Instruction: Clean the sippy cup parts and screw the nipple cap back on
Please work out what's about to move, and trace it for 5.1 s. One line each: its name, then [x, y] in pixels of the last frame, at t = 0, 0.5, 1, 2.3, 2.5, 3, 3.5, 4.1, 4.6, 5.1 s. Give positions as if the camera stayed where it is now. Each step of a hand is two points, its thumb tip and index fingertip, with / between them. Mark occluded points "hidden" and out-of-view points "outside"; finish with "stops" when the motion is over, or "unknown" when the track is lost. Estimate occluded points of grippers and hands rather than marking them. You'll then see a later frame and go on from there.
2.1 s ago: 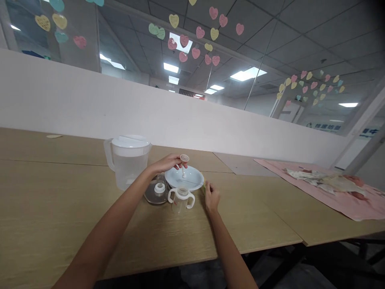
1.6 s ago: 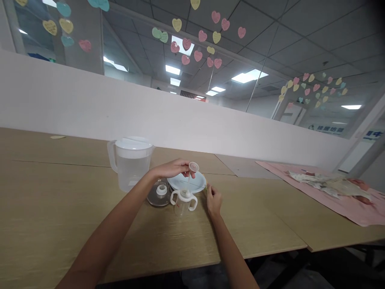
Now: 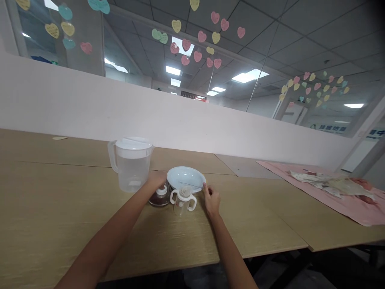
white screw ring: [162, 190] [189, 170] [207, 189] [207, 189] [203, 192] [187, 189] [187, 191] [187, 191] [187, 193] [189, 190]
left hand: [167, 188]/[169, 184] [185, 168]/[182, 170] [203, 189]/[202, 187] [196, 194]/[200, 179] [200, 199]/[207, 186] [185, 188]/[190, 188] [183, 190]/[188, 187] [183, 193]/[192, 185] [193, 192]/[184, 187] [188, 194]/[189, 186]
right hand: [205, 184]/[205, 195] [208, 189]/[211, 184] [202, 192]/[207, 181] [202, 193]/[210, 183] [197, 197]/[206, 185] [183, 198]/[191, 184] [184, 197]/[191, 183] [183, 196]/[187, 188] [183, 196]/[187, 194] [183, 195]/[187, 192]

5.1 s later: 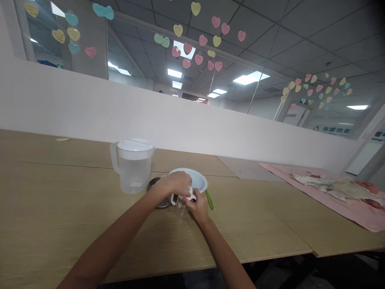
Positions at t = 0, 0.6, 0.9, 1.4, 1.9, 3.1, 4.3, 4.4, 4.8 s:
transparent dome cap: hidden hidden hidden hidden hidden [162, 183] [189, 183] stops
left hand: [189, 195]/[190, 188] [190, 192]/[196, 175] [190, 188]/[195, 179] [189, 189]/[196, 180] [192, 193]/[196, 180] [166, 186]/[170, 182] [188, 187]/[191, 181] stops

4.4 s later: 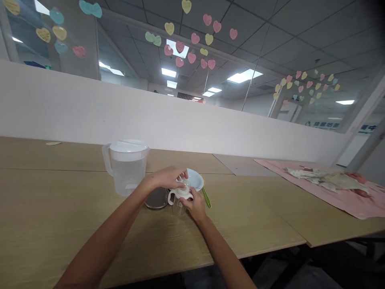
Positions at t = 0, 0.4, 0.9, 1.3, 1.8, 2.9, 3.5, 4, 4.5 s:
transparent dome cap: [184, 182] [184, 183] [185, 184] [185, 186] [185, 187] [188, 187] [197, 180] [194, 184] [186, 184]
left hand: [185, 187]/[187, 180] [186, 187]/[187, 180] [185, 187]/[186, 179] [185, 192]/[184, 178] [183, 204]/[181, 190] [183, 208]/[180, 191] stops
right hand: [181, 196]/[184, 191] [181, 196]/[185, 190] [180, 197]/[185, 191] [181, 197]/[185, 191] [187, 196]/[188, 188] [184, 193]/[191, 181] [196, 186]/[201, 175] [196, 190]/[193, 179] [193, 190]/[187, 182]

